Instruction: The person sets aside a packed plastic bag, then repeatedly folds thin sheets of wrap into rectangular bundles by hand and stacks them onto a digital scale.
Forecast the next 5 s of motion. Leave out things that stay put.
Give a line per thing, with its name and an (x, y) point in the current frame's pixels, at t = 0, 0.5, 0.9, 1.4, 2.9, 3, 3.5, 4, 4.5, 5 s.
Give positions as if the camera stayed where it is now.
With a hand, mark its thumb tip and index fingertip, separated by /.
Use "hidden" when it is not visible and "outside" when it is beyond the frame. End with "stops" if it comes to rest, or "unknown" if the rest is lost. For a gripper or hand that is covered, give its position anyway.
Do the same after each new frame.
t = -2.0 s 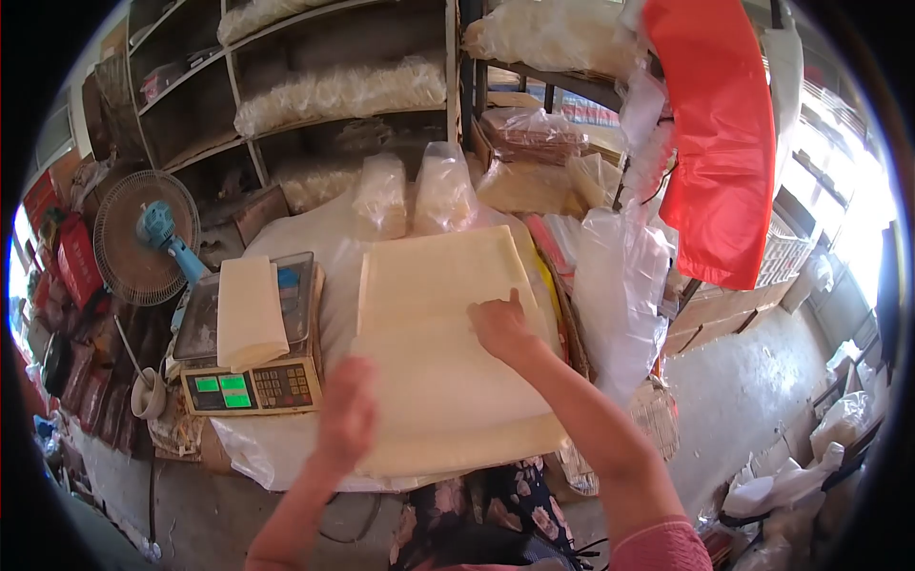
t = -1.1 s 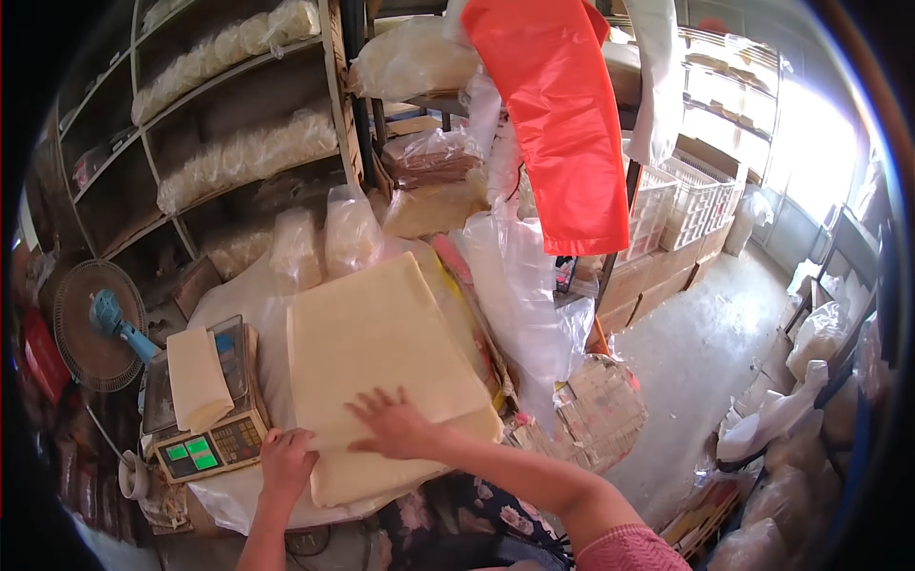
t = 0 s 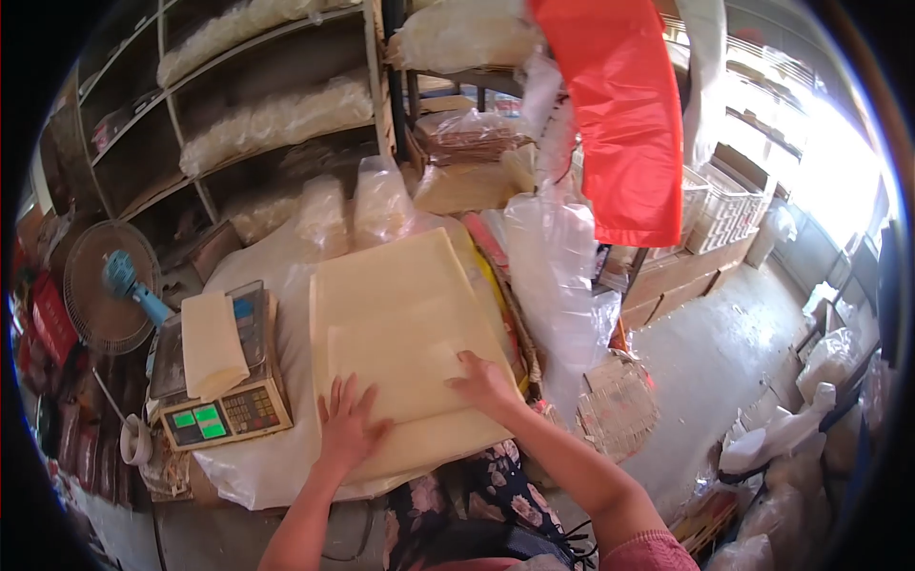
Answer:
thin beige wrap sheet: (400, 374) (402, 380) (407, 354) (399, 355) (212, 338) stops
bunch of translucent white plastic bags: (552, 274) (552, 274) (552, 274) (552, 274) (552, 274) (552, 274) (535, 260) (530, 248) (527, 247) (534, 244)
left hand: (383, 426)/(365, 388) (341, 414)/(338, 387) (381, 362)/(360, 337) (365, 365)/(333, 339) (208, 364)/(207, 340) (207, 366)/(207, 341) (236, 383)/(231, 345) (246, 407)/(242, 370) (261, 415)/(259, 383) (276, 426)/(276, 396)
right hand: (446, 384)/(460, 353) (463, 403)/(461, 368) (441, 336)/(458, 319) (427, 357)/(434, 332) (426, 415)/(422, 383) (457, 393)/(464, 357) (522, 305)/(533, 300) (512, 303)/(522, 292) (511, 309)/(510, 306) (511, 314)/(520, 296)

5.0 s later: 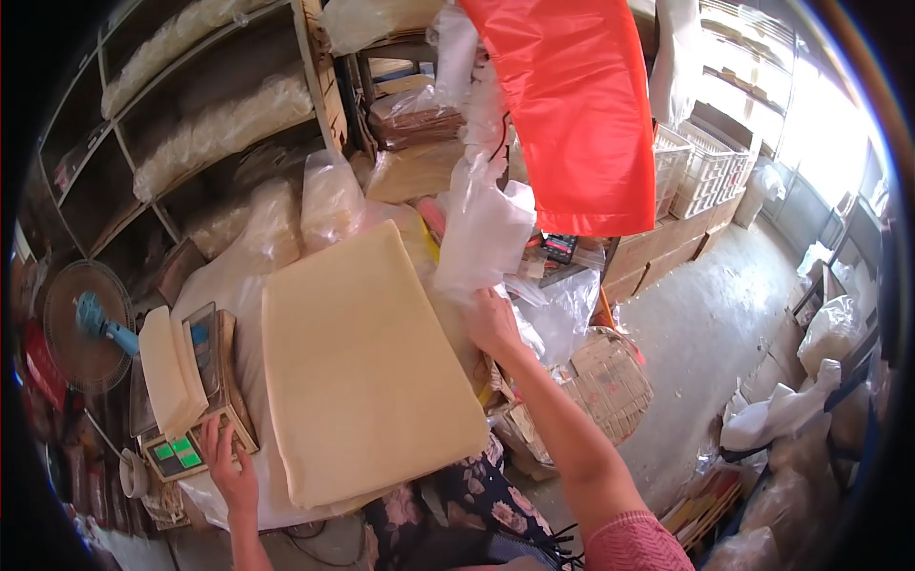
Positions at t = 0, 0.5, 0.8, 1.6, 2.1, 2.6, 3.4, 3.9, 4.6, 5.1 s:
bunch of translucent white plastic bags: (483, 231) (481, 239) (476, 273) (497, 248) (483, 224) (465, 220) (474, 223) (467, 229) stops
left hand: (235, 456)/(229, 427) (285, 484)/(271, 457) (319, 495)/(280, 461) (322, 503)/(284, 461) (321, 506)/(288, 464) (318, 505)/(290, 465) (321, 504)/(287, 465) (321, 504)/(287, 467) (315, 503)/(287, 467) (331, 482)/(327, 457)
right hand: (467, 312)/(477, 290) (478, 324)/(489, 298) (403, 408)/(394, 399) (491, 309)/(523, 272) (470, 297)/(474, 285) (446, 276)/(451, 268) (469, 297)/(473, 266) (359, 436)/(349, 424) (322, 486)/(325, 480) (347, 463)/(339, 445)

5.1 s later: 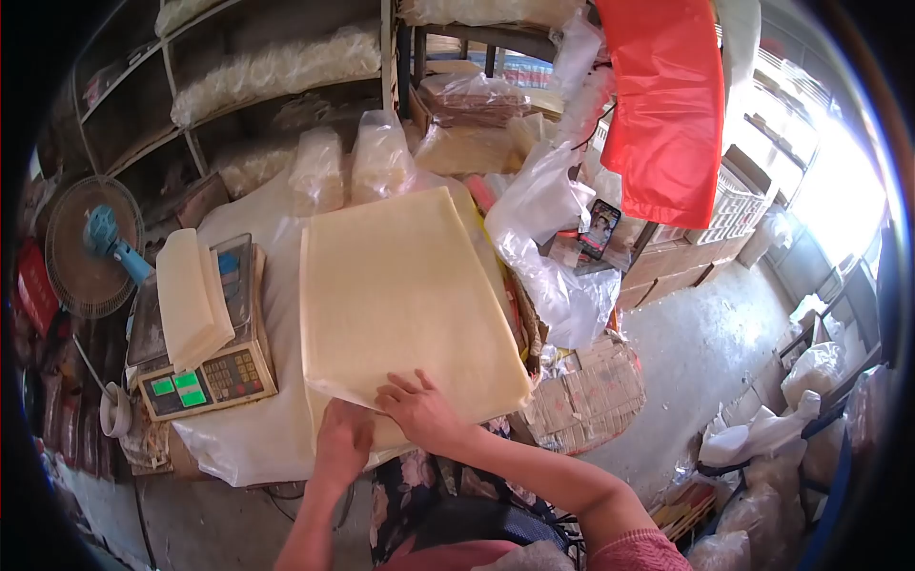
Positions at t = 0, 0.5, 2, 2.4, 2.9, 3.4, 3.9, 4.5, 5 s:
thin beige wrap sheet: (405, 307) (401, 291) (401, 335) (400, 349) (400, 334) (398, 337) (361, 350) (391, 330) (391, 344)
left hand: (366, 431)/(366, 404) (380, 411)/(376, 375) (326, 410)/(326, 402) (302, 405)/(302, 399) (374, 400)/(351, 361) (338, 403)/(334, 370) (279, 382)/(242, 357) (357, 390)/(330, 354) (337, 396)/(332, 367)
right hand: (387, 412)/(381, 391) (383, 368)/(383, 354) (495, 418)/(484, 401) (510, 376)/(505, 358) (472, 322)/(488, 295) (440, 358)/(440, 326) (410, 397)/(381, 373) (459, 358)/(474, 348) (463, 394)/(450, 346)

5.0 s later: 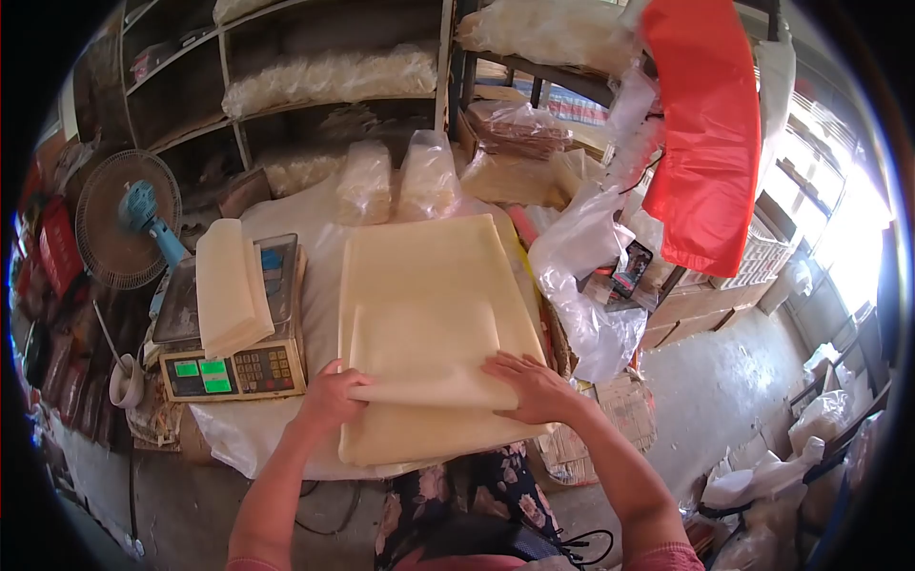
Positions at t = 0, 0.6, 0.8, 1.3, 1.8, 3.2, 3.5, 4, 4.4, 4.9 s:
thin beige wrap sheet: (426, 360) (432, 348) (427, 353) (366, 333) (224, 282) (232, 287) stops
thin beige wrap sheet: hidden hidden hidden (389, 322) (389, 322) (389, 322) (389, 322) (440, 324) (401, 308) (411, 329)
left hand: (370, 403)/(369, 374) (401, 355)/(381, 328) (400, 357)/(380, 326) (359, 380)/(329, 336) (210, 305)/(195, 277) (318, 396)/(309, 372) (326, 420)/(321, 395) (399, 440)/(409, 431) (413, 436)/(421, 409) (416, 437)/(422, 410)
right hand: (494, 414)/(487, 367) (471, 339)/(490, 318) (453, 357)/(457, 322) (430, 408)/(437, 376) unknown

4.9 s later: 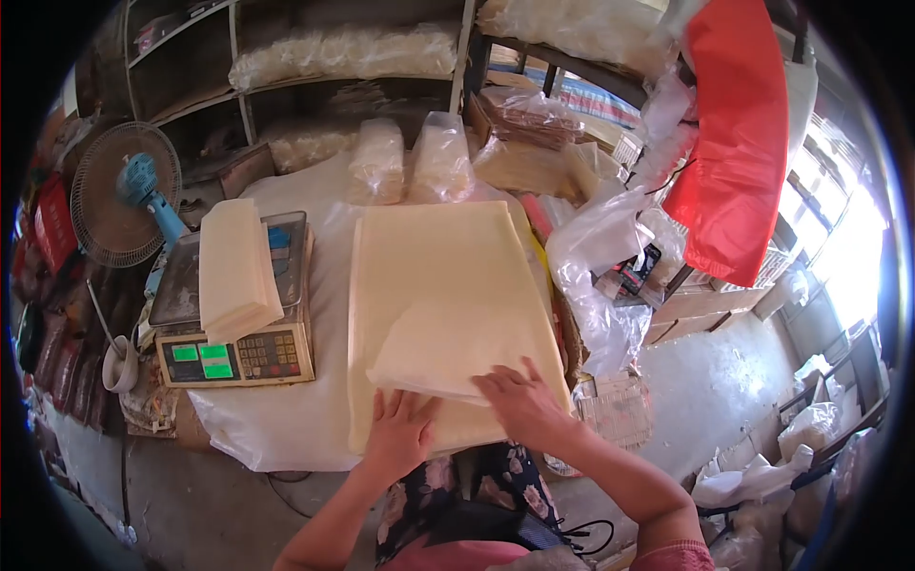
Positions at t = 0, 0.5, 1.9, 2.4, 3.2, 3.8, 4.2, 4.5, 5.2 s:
thin beige wrap sheet: (446, 321) (486, 297) (455, 298) (463, 299) (422, 246) (449, 342) (457, 309) (453, 325) (454, 327)
left hand: (429, 427)/(437, 400) (437, 430)/(446, 400) (468, 414)/(475, 404) (468, 428)/(477, 412) (455, 470)/(463, 454) (422, 470)/(439, 459) (455, 326)/(461, 283) (456, 389)/(450, 348) (455, 390)/(452, 363)
right hand: (495, 402)/(481, 381) (519, 348)/(519, 345) (514, 258)/(514, 263) (483, 225)/(482, 230) (519, 166)/(495, 164) (543, 397)/(519, 374) (531, 355)/(536, 356) (523, 352)/(534, 351) (529, 359)/(528, 356)

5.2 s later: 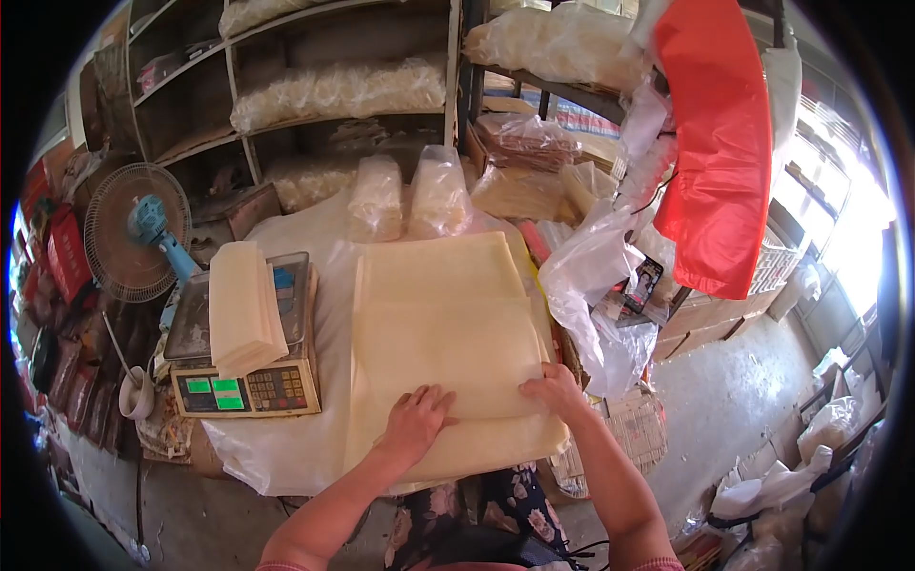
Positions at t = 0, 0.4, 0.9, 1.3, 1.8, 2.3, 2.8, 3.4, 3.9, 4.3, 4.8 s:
thin beige wrap sheet: (450, 360) (452, 362) (448, 370) (443, 367) (451, 362) (444, 366) (445, 364) (447, 369) (458, 363) (437, 367) (429, 385)
left hand: (453, 420)/(450, 394) (448, 424)/(451, 403) (420, 437)/(427, 410) (365, 471)/(364, 440) (344, 479)/(361, 457) (365, 410)/(364, 404) (374, 383)/(367, 378) (372, 414)/(382, 392) (376, 420)/(388, 403) (344, 389)/(312, 352) (380, 438)/(376, 413)
right hand: (526, 388)/(526, 384) (491, 376)/(500, 336) (473, 397)/(475, 365) unknown

